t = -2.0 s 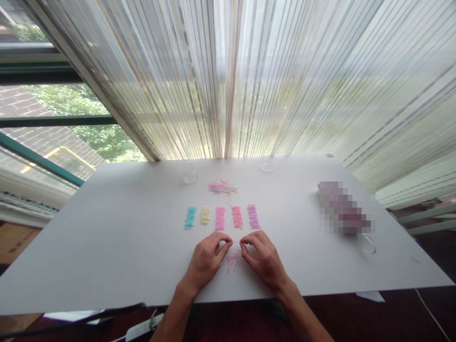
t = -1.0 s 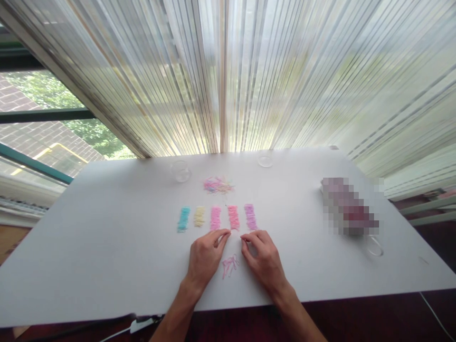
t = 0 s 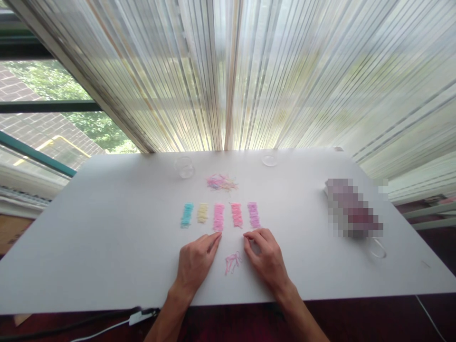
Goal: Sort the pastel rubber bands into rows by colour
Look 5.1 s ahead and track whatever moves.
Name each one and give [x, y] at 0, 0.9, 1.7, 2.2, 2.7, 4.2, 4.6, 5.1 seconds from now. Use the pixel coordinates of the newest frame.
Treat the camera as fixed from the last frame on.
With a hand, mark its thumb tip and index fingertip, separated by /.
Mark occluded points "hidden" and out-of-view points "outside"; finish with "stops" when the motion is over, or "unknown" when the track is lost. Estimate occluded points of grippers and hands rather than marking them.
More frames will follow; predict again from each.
left hand: [217, 238]/[221, 234] [214, 236]/[218, 230] [225, 259]/[228, 259] [224, 258]/[228, 257] [225, 256]/[229, 257] [225, 255]/[229, 255] [227, 254]/[230, 249] [230, 249]/[233, 248]
right hand: [249, 238]/[244, 238] [249, 239]/[244, 239] [244, 259]/[239, 259] [239, 257]/[235, 256] [238, 255]/[234, 252] [241, 254]/[235, 254] [243, 251]/[237, 252] [246, 250]/[240, 247]

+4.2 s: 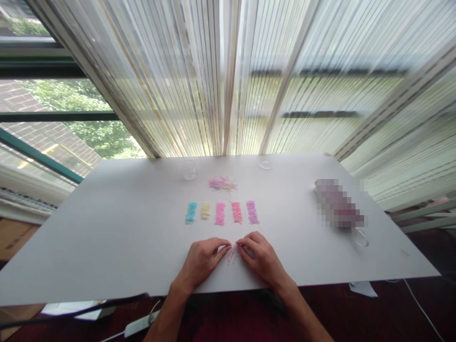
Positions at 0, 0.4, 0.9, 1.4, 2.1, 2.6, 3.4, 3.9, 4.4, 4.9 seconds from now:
purple rubber band: [234, 244] [236, 242] [237, 238] [255, 226] [254, 226] [253, 224] [253, 224] hidden hidden hidden
left hand: [227, 246]/[230, 248] [229, 245]/[231, 242] [231, 240]/[233, 241] [231, 238]/[234, 235] [231, 238]/[233, 236] [231, 238]/[233, 237] [223, 248]/[226, 248] [227, 256]/[229, 253] [225, 260]/[226, 261] [223, 255]/[224, 257]
right hand: [241, 246]/[236, 246] [243, 243]/[237, 244] [246, 241]/[240, 238] [260, 228]/[256, 228] [259, 231]/[254, 230] [258, 229]/[253, 226] [258, 230]/[252, 227] [259, 233]/[253, 230] [242, 258]/[236, 257] [235, 256]/[231, 252]

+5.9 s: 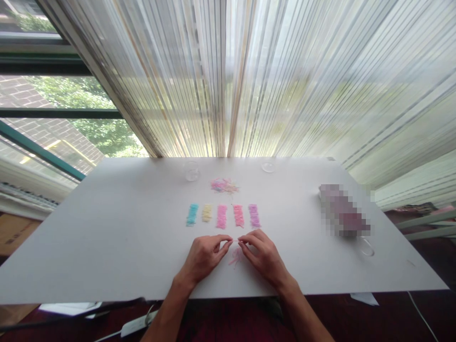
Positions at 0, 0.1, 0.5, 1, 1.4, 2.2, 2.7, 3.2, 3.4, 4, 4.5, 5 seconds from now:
coral rubber band: [236, 240] [236, 240] [241, 229] [240, 227] [239, 226] hidden hidden hidden hidden hidden hidden hidden
coral rubber band: hidden hidden hidden hidden hidden hidden [234, 251] [237, 247] [239, 244] [236, 239] [239, 231] [240, 227]
left hand: [229, 242]/[231, 241] [229, 241]/[231, 241] [231, 235]/[234, 232] [233, 231]/[236, 228] [232, 228]/[235, 226] [229, 239]/[231, 238] [232, 250]/[233, 251] [231, 249]/[231, 245] [231, 249]/[232, 239] [230, 241]/[232, 240] [231, 235]/[233, 233] [235, 227]/[237, 226]
right hand: [242, 242]/[238, 242] [242, 241]/[238, 242] [249, 235]/[244, 231] [248, 237]/[240, 234] [249, 236]/[240, 230] [250, 236]/[243, 232] [250, 239]/[242, 236] [242, 246]/[238, 248] [244, 243]/[240, 244] [243, 241]/[238, 243] [246, 236]/[242, 233] [250, 236]/[242, 233]

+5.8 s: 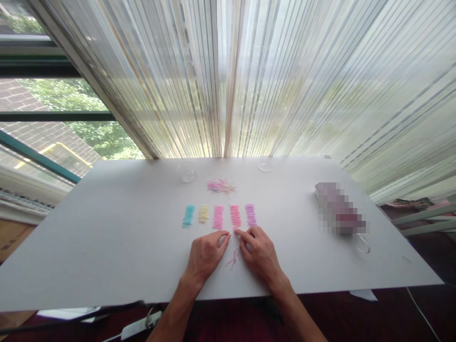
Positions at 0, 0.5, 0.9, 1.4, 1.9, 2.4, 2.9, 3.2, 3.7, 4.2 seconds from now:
coral rubber band: hidden hidden hidden [230, 261] [231, 250] [230, 246] [230, 248] [231, 248] [232, 248] [237, 232]
left hand: [227, 236]/[228, 234] [222, 246]/[224, 246] [222, 251]/[224, 252] [224, 264]/[227, 263] [225, 252]/[227, 251] stops
right hand: [243, 238]/[235, 231] [244, 238]/[234, 233] [242, 237]/[233, 230] [246, 240]/[237, 238] [236, 251]/[232, 248] [236, 249]/[233, 251] [237, 249]/[233, 249] [236, 250]/[233, 251] [238, 249]/[234, 253] [243, 233]/[239, 234]

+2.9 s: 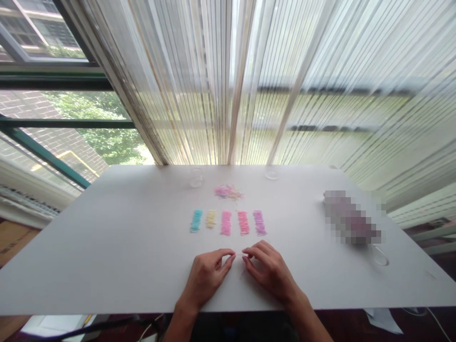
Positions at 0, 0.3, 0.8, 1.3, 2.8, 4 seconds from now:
coral rubber band: [239, 254] [240, 255] [241, 255] [246, 238] [245, 237] hidden
left hand: [232, 256]/[234, 256] [233, 258]/[236, 257] [233, 257]/[236, 256] [231, 257]/[234, 256] [233, 261]/[236, 261] [235, 266]/[235, 270]
right hand: [246, 255]/[242, 255] [246, 256]/[242, 257] [248, 255]/[244, 259] [252, 240]/[248, 240] [255, 247]/[244, 240] [244, 267]/[239, 267]

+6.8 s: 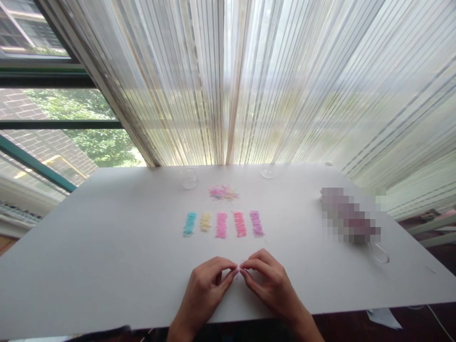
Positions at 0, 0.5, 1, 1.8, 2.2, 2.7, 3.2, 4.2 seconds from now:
purple rubber band: [239, 269] [254, 255] [260, 240] [259, 238] [258, 237] hidden hidden hidden
light pink rubber band: hidden [241, 270] [241, 270] [238, 270] [233, 265] [237, 265] [239, 268] [241, 263]
left hand: [235, 272]/[237, 271] [238, 275]/[237, 272] [232, 271]/[235, 277] [233, 269]/[235, 275] [228, 266]/[230, 268] [231, 269]/[235, 270] stops
right hand: [245, 269]/[240, 271] [258, 255]/[256, 256] [265, 245]/[262, 247] [267, 245]/[257, 240] [268, 245]/[258, 240] [245, 269]/[239, 265] [246, 268]/[241, 269] [253, 261]/[248, 262]

